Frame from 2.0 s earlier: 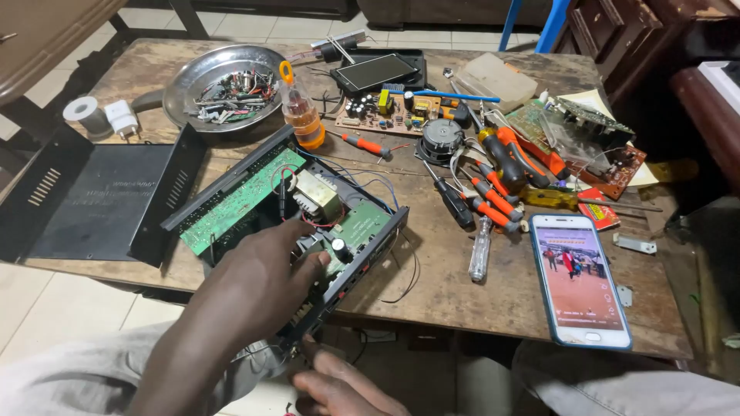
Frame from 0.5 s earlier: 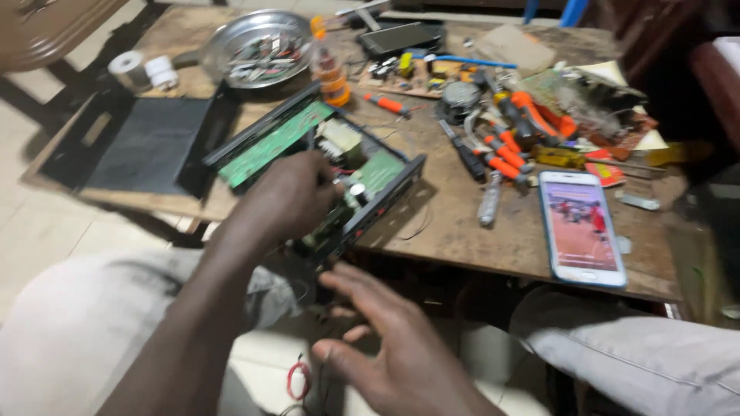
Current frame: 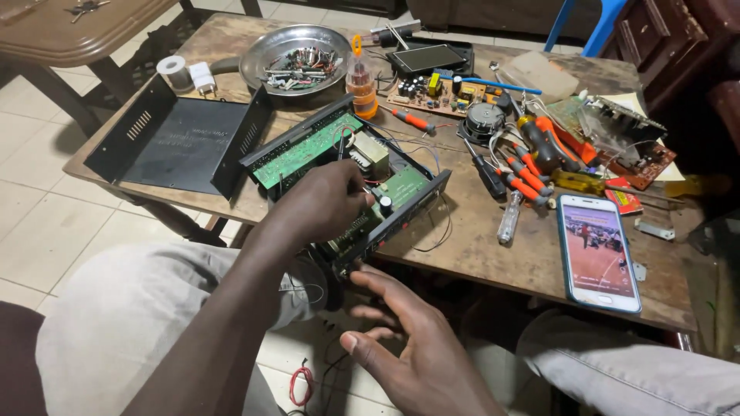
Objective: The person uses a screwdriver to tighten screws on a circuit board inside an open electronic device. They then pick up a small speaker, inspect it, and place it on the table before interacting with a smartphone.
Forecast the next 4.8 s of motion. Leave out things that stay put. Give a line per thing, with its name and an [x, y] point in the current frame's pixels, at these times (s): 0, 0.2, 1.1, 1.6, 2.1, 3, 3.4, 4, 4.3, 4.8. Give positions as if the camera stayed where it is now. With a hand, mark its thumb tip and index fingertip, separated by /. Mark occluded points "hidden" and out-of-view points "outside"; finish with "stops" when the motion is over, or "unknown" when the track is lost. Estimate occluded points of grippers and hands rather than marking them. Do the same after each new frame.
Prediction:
open black amplifier chassis with circuit boards: [343, 187] [345, 187] [344, 183] [345, 181] [346, 181] [342, 174] [341, 168] [334, 170] stops
black-handled screwdriver: [484, 172] [484, 172] [484, 172] [484, 172] [484, 172] [484, 172] [477, 181] [466, 203] stops
left hand: [376, 199]/[363, 198] [377, 206]/[364, 195] [383, 245]/[374, 188] [383, 241]/[378, 184] [382, 235]/[384, 182] [380, 235]/[371, 182] [383, 236]/[367, 193] [389, 229]/[365, 191] [410, 213]/[367, 192] [391, 226]/[367, 178]
right hand: [347, 335]/[350, 276] [347, 336]/[351, 277] [350, 325]/[360, 274] [388, 291]/[389, 266] [392, 291]/[391, 264] [504, 196]/[514, 199] [484, 198]/[500, 204] [500, 143]/[506, 134] [480, 131]/[486, 112] [483, 104]/[485, 110]

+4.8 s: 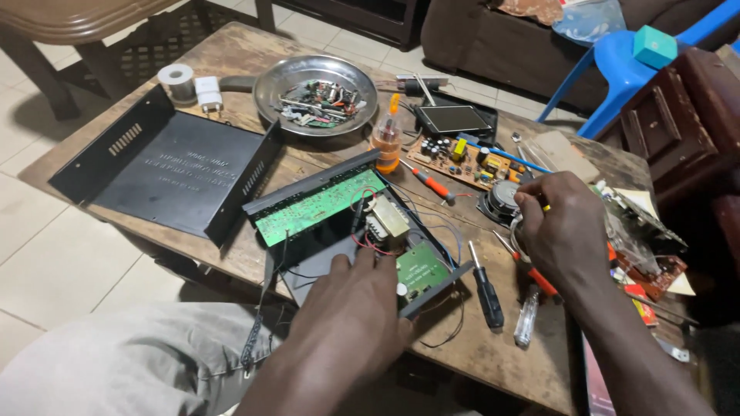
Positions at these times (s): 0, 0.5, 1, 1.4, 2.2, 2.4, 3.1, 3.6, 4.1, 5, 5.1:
open black amplifier chassis with circuit boards: [353, 240] [367, 249] stops
left hand: [414, 325]/[389, 257] [418, 330]/[417, 282] [407, 337]/[410, 286] [407, 332]/[417, 288] [404, 333]/[417, 290] [411, 334]/[419, 291] [408, 334]/[420, 288] [416, 341]/[417, 288] [404, 341]/[405, 273] [406, 335]/[415, 290] [406, 337]/[416, 290]
right hand: [523, 197]/[522, 200] [465, 358]/[458, 346] [446, 329]/[436, 317] [439, 327]/[431, 315] [436, 320]/[432, 315] [434, 322]/[432, 314] [443, 323]/[437, 316] [449, 325]/[445, 319] [446, 327]/[440, 323] [431, 331]/[425, 321] [429, 331]/[427, 323]

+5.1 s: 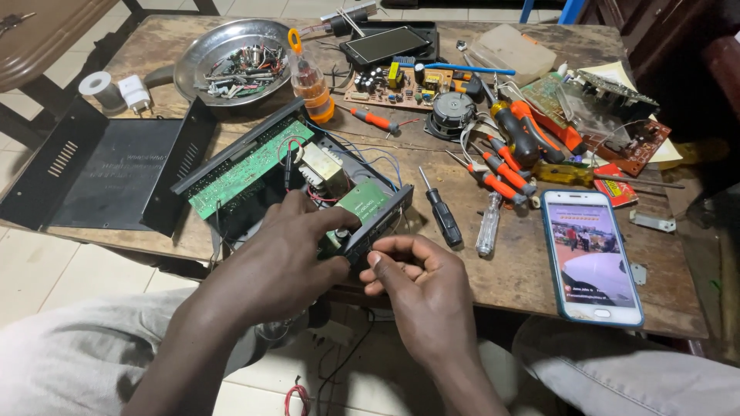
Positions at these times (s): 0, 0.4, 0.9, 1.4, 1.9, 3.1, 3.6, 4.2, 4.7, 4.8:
black-handled screwdriver: [441, 210] [441, 210] [441, 210] [441, 210] [441, 210] [441, 210] [457, 210] [427, 276] [421, 272] [422, 272]
right hand: [372, 256]/[373, 249] [371, 253]/[371, 250] [372, 253]/[370, 247] [375, 247]/[380, 242] [375, 244]/[386, 236] [403, 226]/[401, 218] [461, 229]/[468, 207] [456, 286]/[455, 275] [449, 280]/[448, 268] [449, 280]/[447, 268]

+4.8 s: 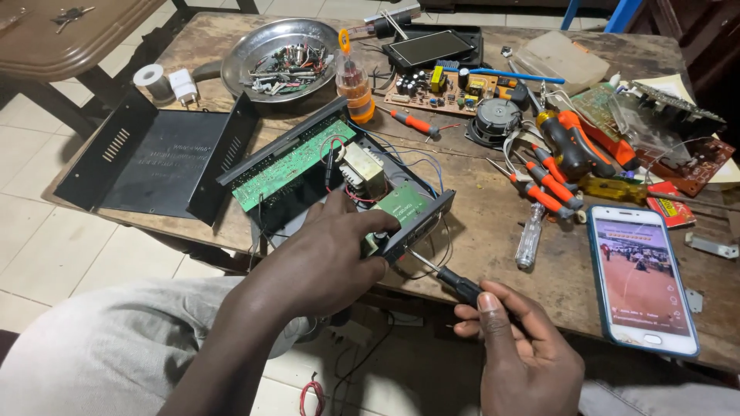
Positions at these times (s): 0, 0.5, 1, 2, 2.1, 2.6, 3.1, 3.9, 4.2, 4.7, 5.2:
black-handled screwdriver: [458, 283] [457, 283] [446, 279] [444, 273] [446, 276] [442, 276] [435, 274] [442, 277] [433, 271] stops
right hand: [486, 293]/[484, 280] [497, 285]/[484, 289] [471, 270]/[459, 277] [445, 277]/[447, 267] [446, 276]/[454, 264] [456, 273]/[455, 300] [446, 269]/[452, 305] [428, 283]/[450, 269] [436, 272]/[440, 275] [429, 278]/[444, 281] [427, 276]/[443, 289]

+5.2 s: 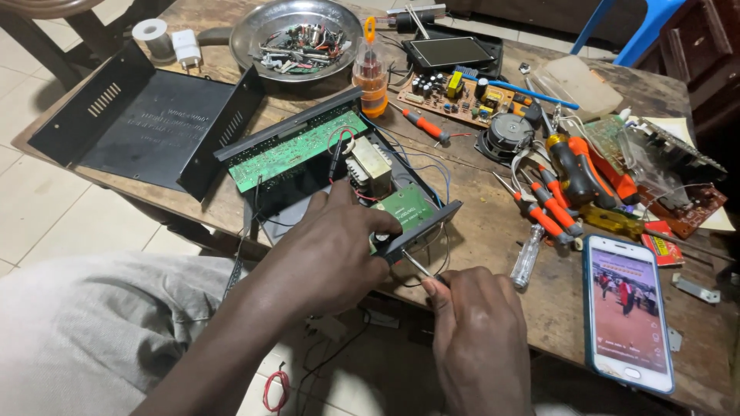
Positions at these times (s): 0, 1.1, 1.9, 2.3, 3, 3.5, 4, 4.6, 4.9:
open black amplifier chassis with circuit boards: [335, 185] [337, 185] [336, 186] [338, 187] [338, 189] [338, 194] [340, 189] [341, 191] [342, 200]
black-handled screwdriver: [437, 280] [442, 284] [438, 294] [442, 295] [444, 270] [450, 262] [468, 311] [443, 310] [425, 340]
left hand: [380, 265]/[396, 227] [378, 267]/[397, 229] [381, 269]/[397, 228] [404, 265]/[398, 237] [401, 278]/[404, 235] [400, 275]/[404, 235] [396, 270]/[402, 235] [381, 281]/[390, 245] [374, 291]/[386, 258]
right hand: [427, 285]/[441, 299] [426, 285]/[446, 293] [425, 290]/[431, 280] [437, 299]/[438, 284] [413, 257]/[408, 286] [415, 261]/[421, 266] [460, 321]/[457, 269] [455, 308]/[457, 298] [437, 327]/[437, 318]

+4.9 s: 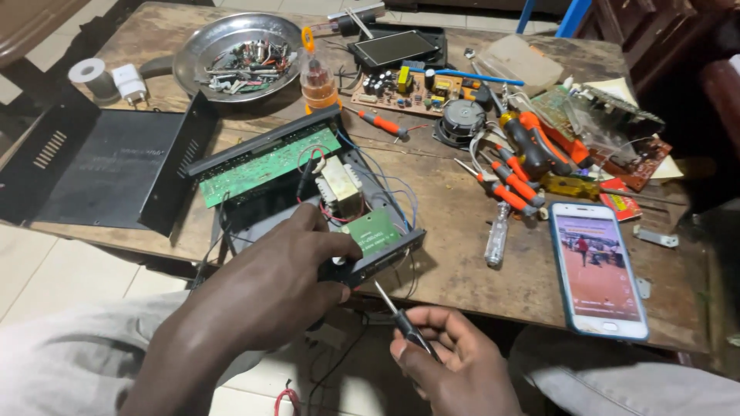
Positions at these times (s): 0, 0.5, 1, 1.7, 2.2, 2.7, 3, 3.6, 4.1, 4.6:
black-handled screwdriver: [408, 329] [388, 329] [387, 335] [387, 348] [386, 341] [384, 330] [386, 333] [390, 332] [395, 317] [385, 314]
left hand: [348, 291]/[357, 257] [343, 293]/[353, 256] [339, 290]/[351, 262] [341, 293]/[352, 265] [343, 295]/[352, 265] [341, 295]/[346, 274] [340, 294]/[346, 275] [344, 295]/[348, 271] [343, 296]/[348, 269] [334, 305]/[348, 248]
right hand: [417, 315]/[417, 306] [388, 334]/[385, 326] [389, 335]/[376, 334] [394, 334]/[367, 334] [393, 328]/[373, 331] [389, 314]/[368, 325] [367, 331]/[378, 315] [367, 326]/[371, 318] [372, 300]/[369, 300] [368, 288]/[363, 303]

